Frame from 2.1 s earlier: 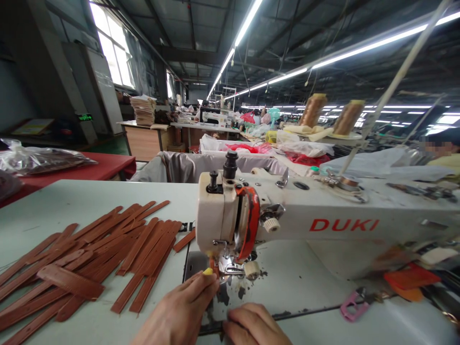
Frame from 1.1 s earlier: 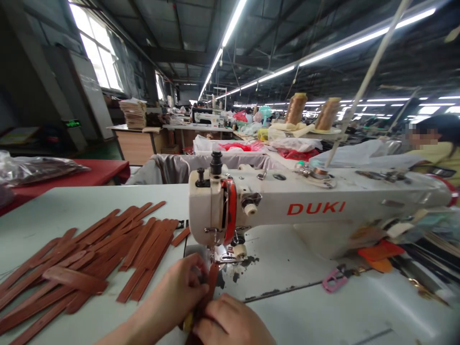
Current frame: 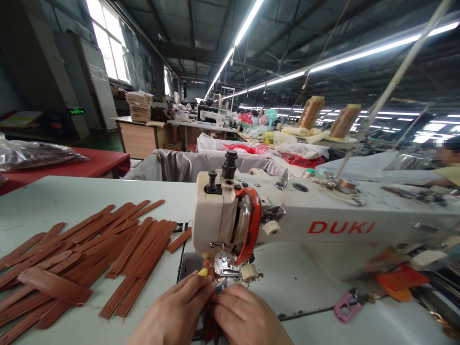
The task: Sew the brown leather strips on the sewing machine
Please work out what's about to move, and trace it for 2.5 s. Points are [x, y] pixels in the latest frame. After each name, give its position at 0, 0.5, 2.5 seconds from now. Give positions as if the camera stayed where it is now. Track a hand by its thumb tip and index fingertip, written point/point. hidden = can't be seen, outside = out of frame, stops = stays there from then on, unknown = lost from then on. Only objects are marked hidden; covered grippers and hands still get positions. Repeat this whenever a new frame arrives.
brown leather strip: [210, 280] [209, 274] [160, 256]
left hand: [207, 303]/[224, 294] [207, 302]/[225, 294] [136, 305]/[167, 285]
right hand: [217, 312]/[208, 321] [221, 313]/[206, 308] [280, 305]/[260, 296]

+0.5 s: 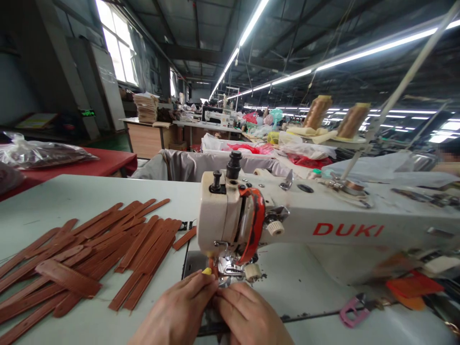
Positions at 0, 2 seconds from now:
brown leather strip: [213, 273] [165, 254]
left hand: [211, 300]/[229, 294] [143, 301]/[172, 282]
right hand: [224, 312]/[210, 307] [283, 306]/[263, 296]

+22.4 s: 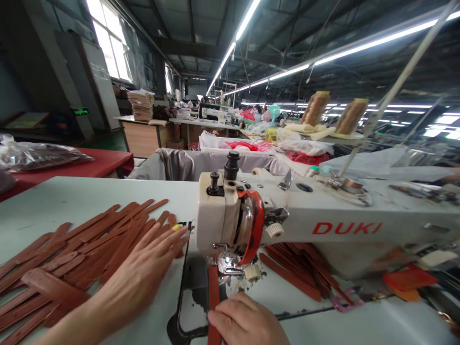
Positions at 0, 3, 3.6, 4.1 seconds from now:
brown leather strip: [214, 302] [171, 239] stops
brown leather strip: hidden [204, 310] [215, 286] [215, 292]
left hand: [198, 272]/[201, 250] outside/[217, 312] [197, 332]/[224, 292] [210, 327]/[223, 289]
right hand: [215, 315]/[209, 312] outside/[210, 324] [230, 324]/[215, 316] unknown

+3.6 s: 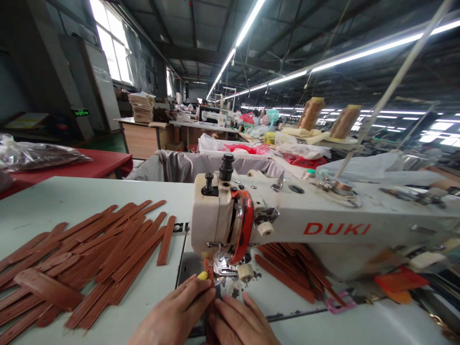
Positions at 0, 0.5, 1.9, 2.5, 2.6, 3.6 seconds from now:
brown leather strip: [210, 287] [209, 293] [178, 231] [176, 245] stops
brown leather strip: hidden hidden [212, 309] [209, 307] [210, 307] [209, 270]
left hand: [191, 333]/[219, 293] [204, 328]/[218, 290] [191, 274]/[203, 256] [198, 308]/[222, 280] [197, 309]/[223, 279] [199, 298]/[215, 284]

